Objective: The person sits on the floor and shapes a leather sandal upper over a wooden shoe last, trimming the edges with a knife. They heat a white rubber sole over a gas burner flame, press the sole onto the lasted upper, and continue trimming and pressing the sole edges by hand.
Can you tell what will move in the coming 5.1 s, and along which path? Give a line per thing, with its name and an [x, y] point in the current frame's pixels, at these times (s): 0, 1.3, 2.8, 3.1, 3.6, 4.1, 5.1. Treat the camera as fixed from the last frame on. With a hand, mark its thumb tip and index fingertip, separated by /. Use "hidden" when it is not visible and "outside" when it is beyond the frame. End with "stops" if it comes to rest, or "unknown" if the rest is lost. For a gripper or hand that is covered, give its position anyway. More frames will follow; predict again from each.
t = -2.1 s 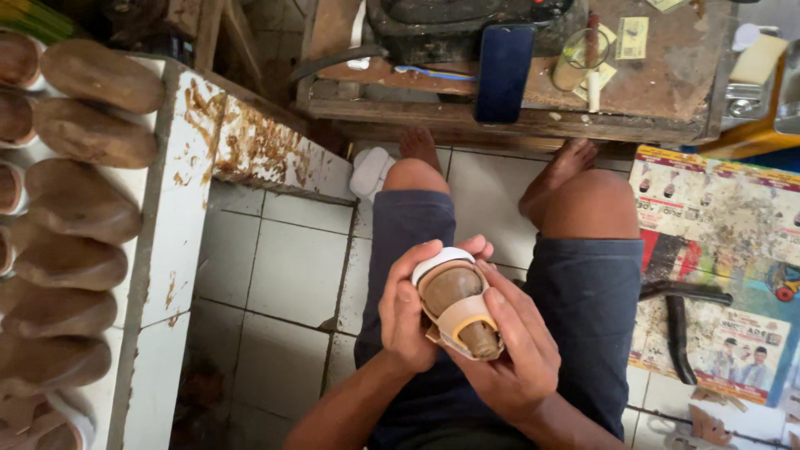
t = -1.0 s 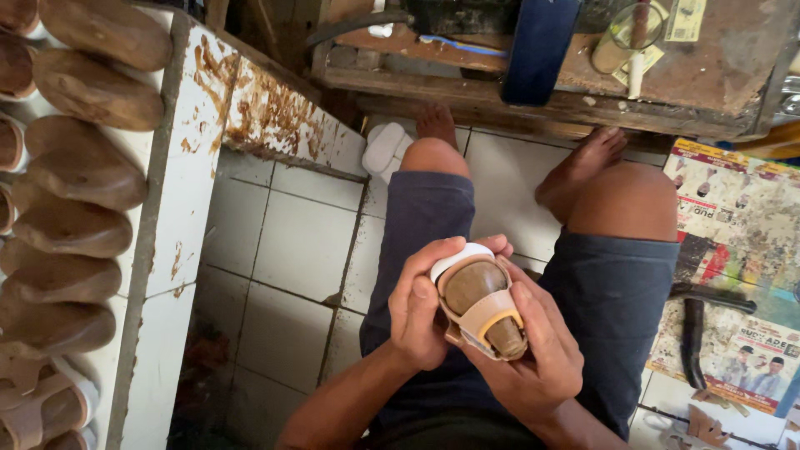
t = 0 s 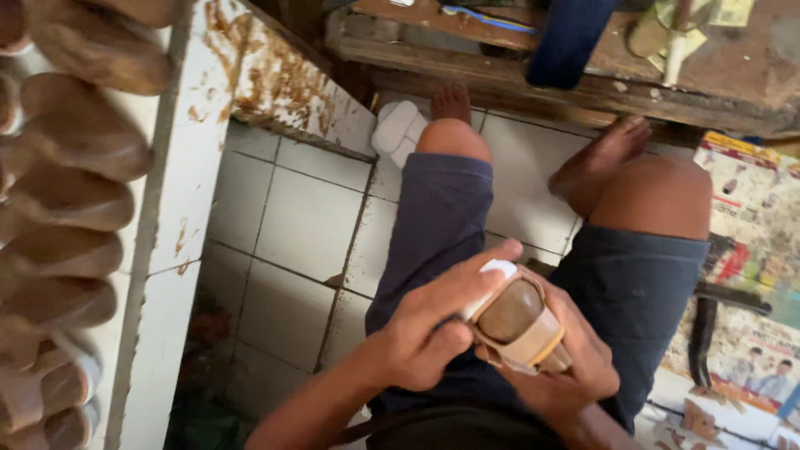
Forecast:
beige sandal with white sole on wooden last: [516, 319] [538, 419] [514, 371] [519, 326] [594, 239] [622, 210] [569, 311]
left hand: [454, 320]/[483, 261] [510, 366]/[539, 359] [515, 351]/[520, 318] [523, 303]/[530, 268] [608, 275]/[608, 171] [642, 242]/[653, 170] [550, 279]/[587, 230]
right hand: [476, 337]/[552, 285] [550, 425]/[570, 378] [570, 404]/[563, 324] [536, 404]/[518, 338] [557, 303]/[624, 264] [641, 240]/[684, 217] [552, 374]/[594, 298]

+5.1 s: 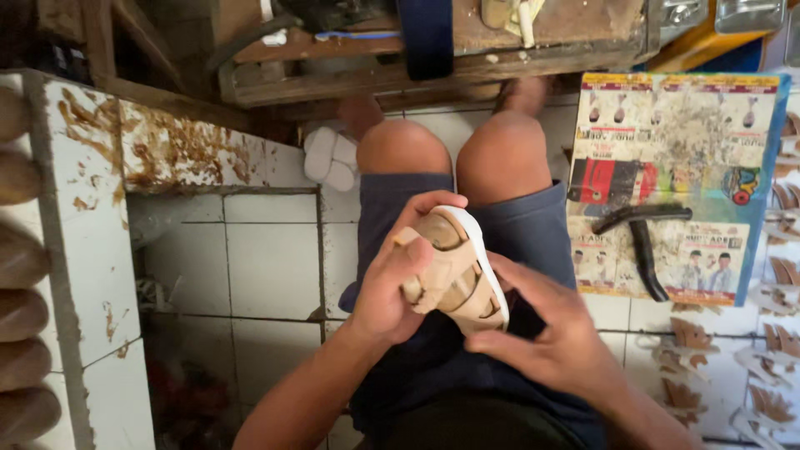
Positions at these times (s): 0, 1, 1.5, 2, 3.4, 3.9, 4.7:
beige sandal with white sole on wooden last: [455, 270] [466, 295] [474, 285] [481, 285] [469, 267] [469, 265] [465, 260]
black T-shaped cobbler's hammer: [640, 234] [640, 234] [640, 234] [640, 234] [586, 235] [600, 277] [603, 326]
left hand: [418, 247]/[457, 194] [463, 300]/[474, 244] [481, 305]/[484, 247] [506, 317]/[492, 247] [457, 251]/[483, 225] [447, 245]/[482, 218] [429, 223]/[461, 199]
right hand: [479, 332]/[491, 252] [512, 279]/[500, 247] [515, 284]/[518, 248] [540, 310]/[529, 263] [530, 264]/[511, 242] [544, 307]/[520, 283] [552, 327]/[531, 299]

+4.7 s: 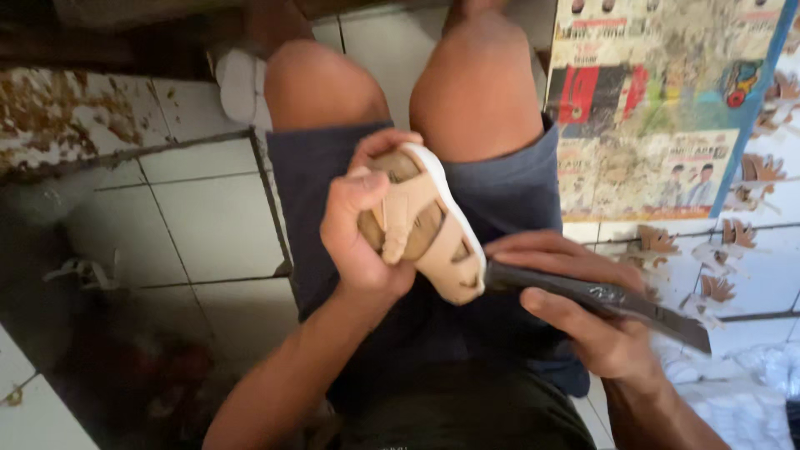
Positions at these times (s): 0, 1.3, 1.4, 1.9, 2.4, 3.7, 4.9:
beige sandal with white sole on wooden last: [421, 225] [470, 262] [477, 264] [444, 256] [439, 253] [426, 236] [433, 237]
black T-shaped cobbler's hammer: [594, 299] [610, 176] [617, 173] [608, 175] [593, 267] [573, 257] [581, 192]
left hand: [368, 185]/[409, 141] [487, 294]/[466, 240] [492, 296]/[473, 240] [458, 253]/[459, 222] [435, 210]/[450, 201] [419, 207]/[436, 192] [446, 240]/[443, 209]
right hand: [531, 294]/[505, 257] [537, 252]/[497, 231] [543, 251]/[503, 236] [536, 237]/[506, 212] [528, 285]/[510, 248] [504, 277]/[486, 248] [539, 241]/[509, 215]

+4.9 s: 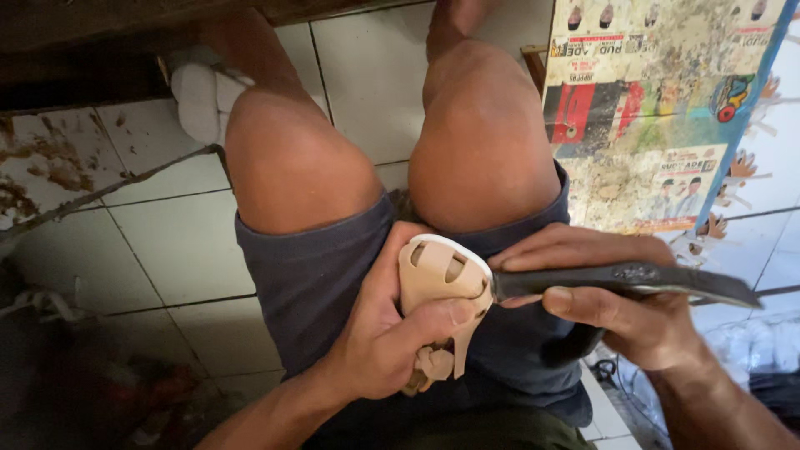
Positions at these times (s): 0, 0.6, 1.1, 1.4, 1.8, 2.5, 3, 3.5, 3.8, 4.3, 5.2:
beige sandal with white sole on wooden last: [442, 300] [456, 296] [447, 325] [363, 275] [373, 344] outside [398, 434] [435, 319] [421, 278] [423, 288] [432, 287]
black T-shaped cobbler's hammer: [619, 280] [640, 261] [655, 247] [597, 292] outside outside outside [639, 331] [609, 325] [609, 285] [609, 266]
left hand: [458, 306]/[451, 264] [481, 329]/[463, 285] [464, 337]/[435, 266] [371, 364]/[248, 152] [413, 397]/[171, 210] outside/[443, 345] [371, 430]/[482, 338] [416, 322]/[411, 206] [404, 275]/[413, 202] [424, 286]/[439, 220] [423, 290]/[436, 213]
right hand: [559, 305]/[522, 271] [566, 300]/[524, 268] [593, 292]/[542, 260] [607, 295]/[537, 243] [604, 428]/[586, 325] outside outside [578, 338]/[535, 299] [518, 321]/[499, 287] [516, 306]/[488, 278] [538, 276]/[502, 239]

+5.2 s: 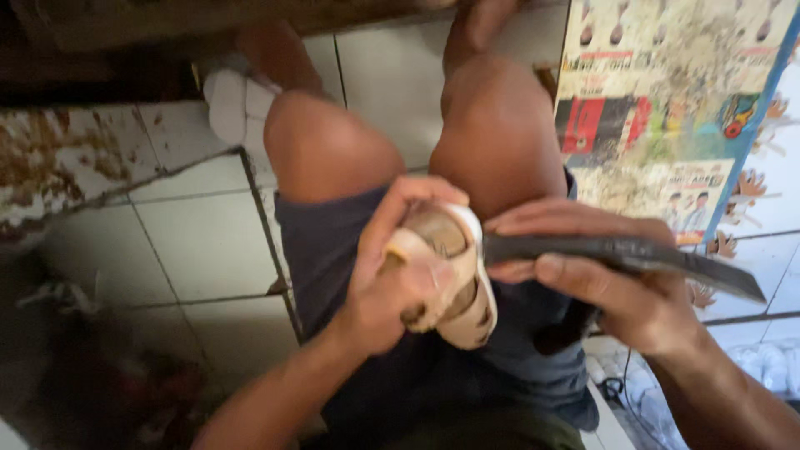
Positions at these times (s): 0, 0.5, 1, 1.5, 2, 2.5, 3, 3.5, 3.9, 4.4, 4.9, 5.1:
beige sandal with white sole on wooden last: [448, 273] [461, 290] [533, 304] [569, 365] [533, 370] [539, 369] [538, 353] [555, 271] [616, 235] [621, 238] [579, 278] [579, 298]
black T-shaped cobbler's hammer: [615, 256] [679, 191] [618, 162] [622, 172] stops
left hand: [439, 273]/[453, 204] [477, 348]/[469, 208] [581, 394]/[538, 235] [606, 442]/[597, 291] [575, 447]/[573, 339] outside/[573, 326] [511, 306]/[552, 279] [565, 262]/[579, 208] [631, 286]/[648, 188] [607, 289]/[633, 199] [605, 354]/[588, 212] [604, 371]/[588, 266]
right hand: [547, 266]/[515, 232] [608, 200]/[584, 173] [591, 187]/[624, 137] [548, 419]/[606, 274] [529, 440]/[539, 274] [543, 447]/[546, 260] [537, 428]/[553, 252] [545, 324]/[596, 352] [602, 245]/[624, 144] [613, 260]/[648, 155] [546, 290]/[635, 272] [542, 305]/[631, 297]

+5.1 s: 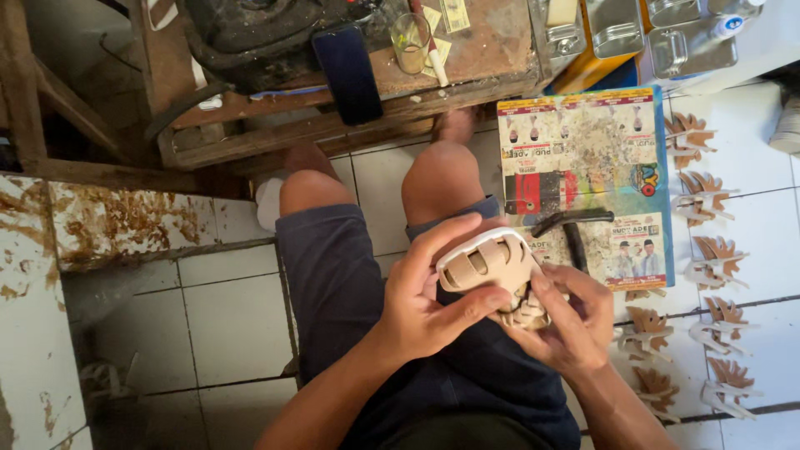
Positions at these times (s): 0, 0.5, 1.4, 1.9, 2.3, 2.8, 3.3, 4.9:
beige sandal with white sole on wooden last: [495, 273] [492, 282] [655, 216] [646, 222] [683, 172] [476, 175] [446, 218] outside
left hand: [502, 300]/[470, 224] [488, 296]/[451, 261] [461, 282]/[465, 244] [462, 274]/[466, 247] [462, 269]/[468, 247] [520, 215]/[451, 127] [446, 244]/[427, 158] outside
right hand: [494, 309]/[538, 277] [505, 323]/[532, 293] [640, 223]/[664, 227] [649, 236]/[690, 233] [691, 204]/[659, 185] [509, 254]/[540, 194] [519, 245]/[481, 193] unknown

